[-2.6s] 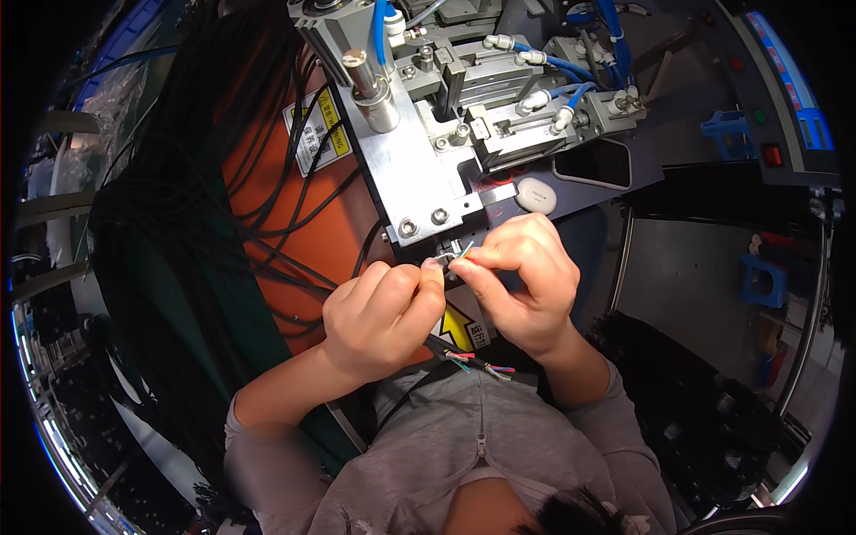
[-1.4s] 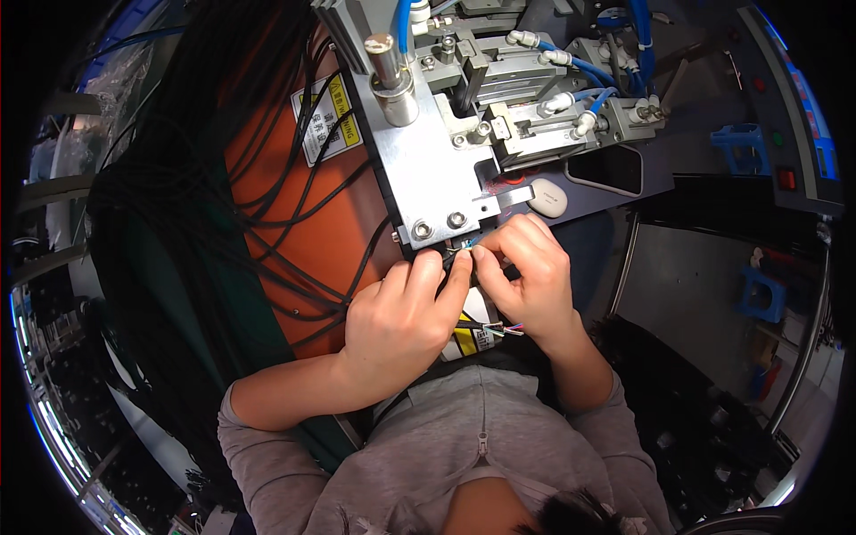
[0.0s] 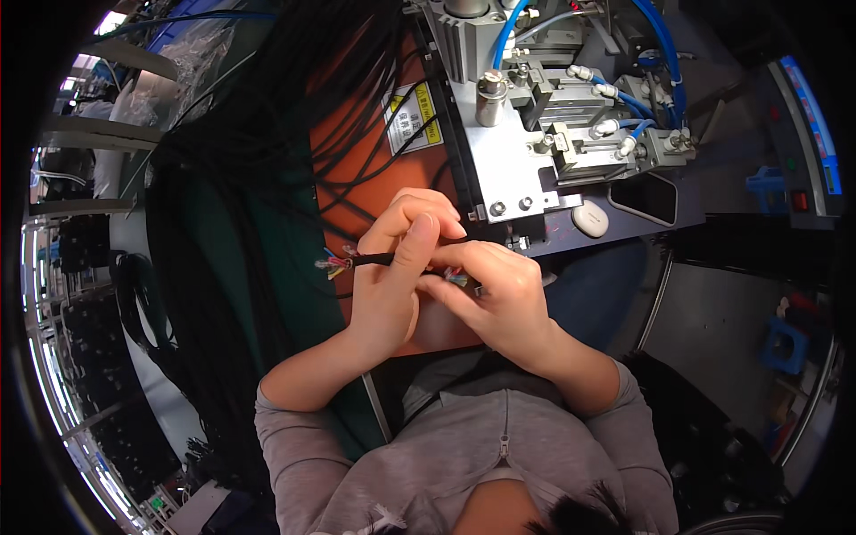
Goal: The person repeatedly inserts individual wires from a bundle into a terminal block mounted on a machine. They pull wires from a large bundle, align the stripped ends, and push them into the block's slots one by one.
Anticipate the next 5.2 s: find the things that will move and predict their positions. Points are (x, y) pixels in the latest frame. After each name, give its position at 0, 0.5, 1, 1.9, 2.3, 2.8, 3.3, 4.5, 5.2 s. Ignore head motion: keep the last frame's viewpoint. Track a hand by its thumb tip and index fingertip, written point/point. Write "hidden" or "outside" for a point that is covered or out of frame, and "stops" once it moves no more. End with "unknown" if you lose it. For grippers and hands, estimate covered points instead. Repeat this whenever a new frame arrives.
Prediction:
black cable with colored wire ends: (435, 272) (518, 311) (508, 272) (520, 261) (516, 250) (516, 249) (516, 250) hidden hidden
black cable with colored wire ends: hidden hidden hidden hidden hidden hidden hidden (546, 262) (513, 270)
black cable with colored wire ends: (374, 259) (458, 374) (453, 348) (498, 336) (509, 325) (513, 320) (511, 325) (511, 347) (487, 334)
left hand: (419, 216)/(454, 237) (507, 331)/(520, 289) (505, 279)/(496, 268) (495, 277)/(522, 257) (498, 270)/(524, 249) (499, 269)/(526, 245) (497, 276)/(521, 250) (529, 303)/(530, 249) (507, 277)/(504, 263)
right hand: (426, 284)/(438, 267) (506, 316)/(522, 299) (503, 274)/(512, 255) (539, 263)/(540, 254) (537, 244)/(542, 246) (536, 244)/(541, 245) (537, 247)/(542, 250) (541, 279)/(550, 257) (515, 276)/(519, 260)

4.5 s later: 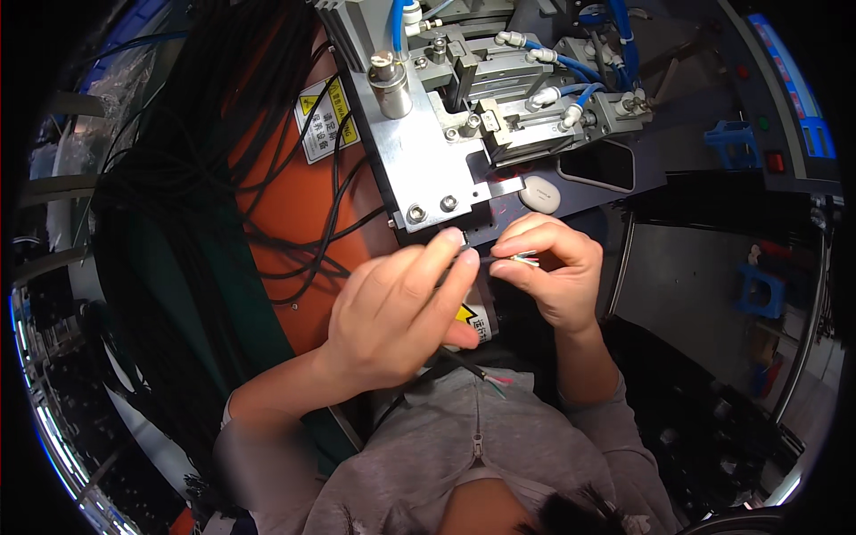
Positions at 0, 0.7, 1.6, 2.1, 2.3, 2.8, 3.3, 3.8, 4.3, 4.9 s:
black cable with colored wire ends: (487, 259) (450, 275) (446, 259) (449, 257) (458, 253) (458, 249) (455, 245) (450, 243) (443, 243) hidden
black cable with colored wire ends: (457, 360) (429, 349) (446, 346) (447, 343) (452, 335) (458, 333) (468, 324) (464, 312) (453, 332) (440, 316)
left hand: (473, 308)/(465, 249) (445, 282)/(437, 269) (432, 271)/(437, 260) (432, 274)/(443, 256) (436, 277)/(447, 250) (436, 281)/(448, 250) (434, 277)/(461, 247) (434, 273)/(451, 242) (412, 281)/(423, 256) (441, 274)/(441, 258)
right hand: (484, 277)/(491, 253) (452, 281)/(455, 263) (453, 262)/(465, 252) (458, 264)/(472, 251) (474, 257)/(485, 250) (474, 253)/(482, 254) (480, 241)/(485, 244) (471, 232)/(474, 236) (474, 232)/(481, 230) (466, 323)/(472, 307)

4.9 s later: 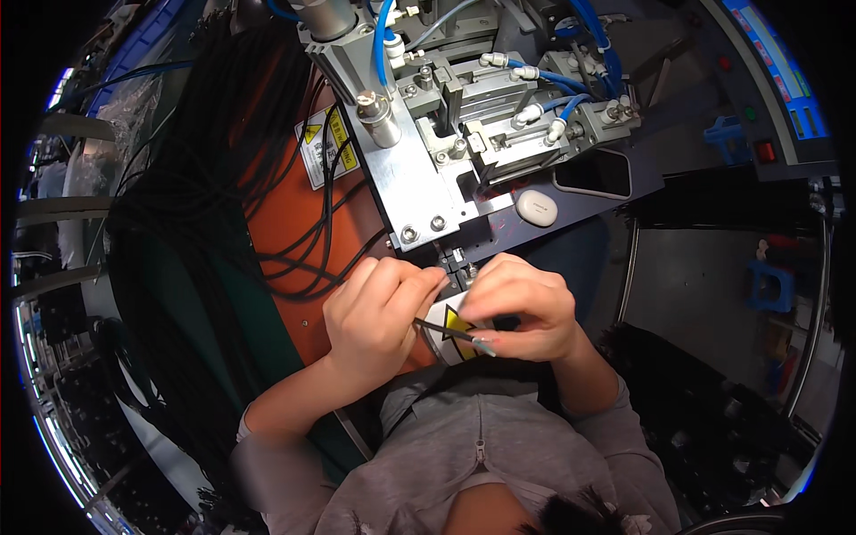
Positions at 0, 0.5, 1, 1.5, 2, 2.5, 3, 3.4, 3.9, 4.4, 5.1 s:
black cable with colored wire ends: (439, 328) (452, 295) (443, 277) (459, 276) (452, 262) (452, 256) hidden hidden hidden hidden hidden
bunch of black cables: (211, 305) (211, 305) (211, 305) (211, 305) (211, 305) (211, 305) (211, 305) (221, 295) (219, 300) (224, 332) (275, 274)
left hand: (439, 289)/(438, 273) (451, 309)/(442, 293) (439, 294)/(435, 290) (442, 303)/(465, 275) (439, 293)/(451, 260) (444, 280)/(454, 259) (401, 287)/(400, 271) (190, 244)/(188, 246) (209, 213)/(218, 216) (335, 289)/(362, 256) (427, 288)/(423, 265)
right hand: (463, 334)/(466, 318) (453, 297)/(465, 278) (457, 278)/(472, 271) (483, 269)/(481, 259) (474, 251)/(479, 253) (475, 245)/(481, 243) (513, 239)/(512, 247) (263, 321)/(260, 278) (258, 376)/(259, 359) (453, 315)/(417, 327) (475, 283)/(475, 266)

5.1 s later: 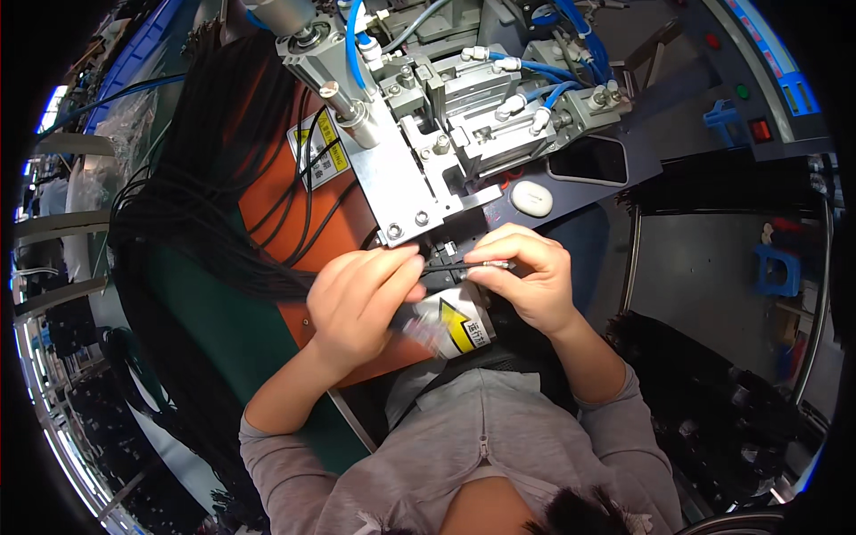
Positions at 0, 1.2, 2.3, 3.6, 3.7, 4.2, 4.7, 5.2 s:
bunch of black cables: (267, 276) (285, 287) (286, 290) (277, 276) (279, 279) (284, 292) (298, 301) (292, 299)
left hand: (421, 283)/(416, 260) (425, 294)/(443, 268) (433, 280)/(448, 250) (432, 286)/(426, 268) (433, 285)/(426, 275) (427, 290)/(441, 260) (428, 285)/(449, 252) (434, 277)/(444, 253)
right hand: (469, 276)/(467, 259) (475, 274)/(481, 269) (465, 242)/(467, 244) (438, 268)/(450, 251) (438, 275)/(442, 261) (461, 271)/(472, 263) (471, 252)/(475, 252) (469, 243)/(467, 249)

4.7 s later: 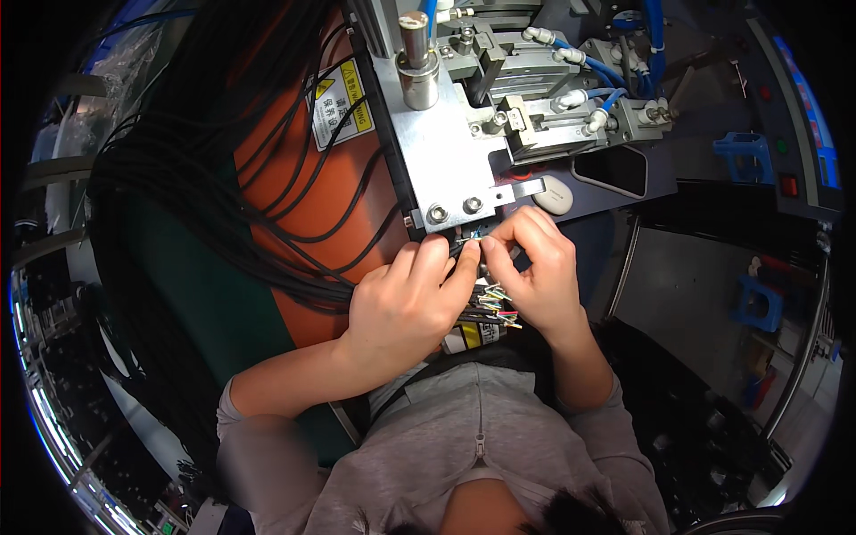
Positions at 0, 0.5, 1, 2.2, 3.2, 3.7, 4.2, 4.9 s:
bunch of black cables: (288, 273) (282, 271) (272, 268) (274, 260) (275, 267) (276, 267) (281, 272) (285, 275)
left hand: (441, 273)/(470, 241) (449, 265)/(466, 242) (429, 272)/(439, 251) (462, 278)/(455, 263) (444, 278)/(451, 255) (447, 276)/(456, 252) (448, 283)/(481, 255) (440, 275)/(472, 243)
right hand: (490, 243)/(495, 243) (487, 232)/(483, 238) (484, 234)/(491, 228) (471, 261)/(486, 244) (478, 247)/(500, 247) (480, 248)/(498, 245) (493, 247)/(497, 241) (490, 239)/(496, 242)

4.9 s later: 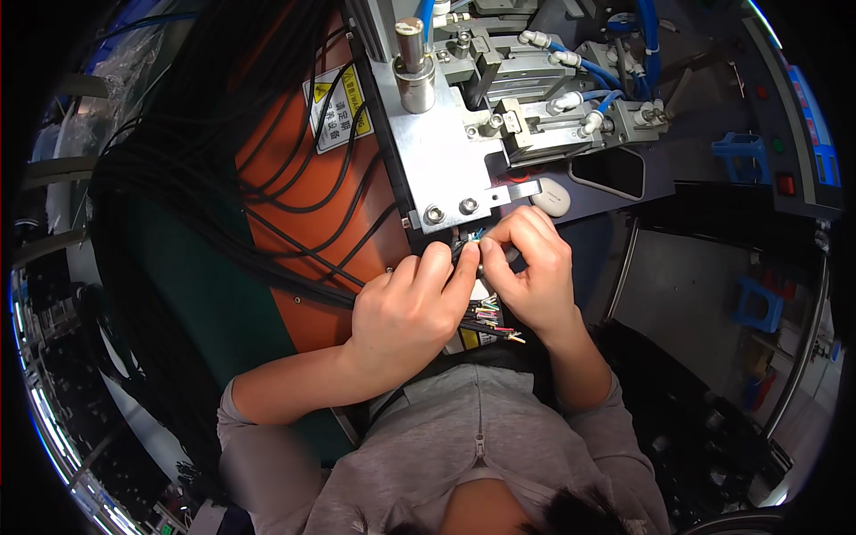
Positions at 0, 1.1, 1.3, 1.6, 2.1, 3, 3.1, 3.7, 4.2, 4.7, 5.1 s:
bunch of black cables: (285, 276) (267, 273) (268, 263) (266, 263) (273, 266) (288, 273) (286, 271) (277, 264) (271, 254) stops
black cable with colored wire ends: hidden (455, 280) (481, 267) (460, 260) (455, 256) (466, 244) (465, 243) (459, 236) hidden hidden hidden
black cable with colored wire ends: hidden hidden hidden hidden hidden hidden hidden hidden (452, 287) (471, 261) (466, 261)
left hand: (438, 276)/(469, 244) (437, 274)/(446, 245) (463, 291)/(469, 259) (455, 279)/(451, 261) (447, 276)/(448, 263) (444, 275)/(473, 243) (443, 273)/(469, 242) (438, 268)/(458, 242) (441, 275)/(442, 247) (458, 281)/(458, 255) (447, 281)/(455, 261)
right hand: (488, 241)/(493, 244) (479, 283)/(480, 271) (485, 275)/(492, 261) (457, 264)/(458, 246) (468, 256)/(487, 249) (488, 242)/(496, 245) (488, 238)/(495, 241) (480, 231)/(485, 233) (473, 292)/(469, 276) (469, 261)/(502, 240) (482, 257)/(488, 248)

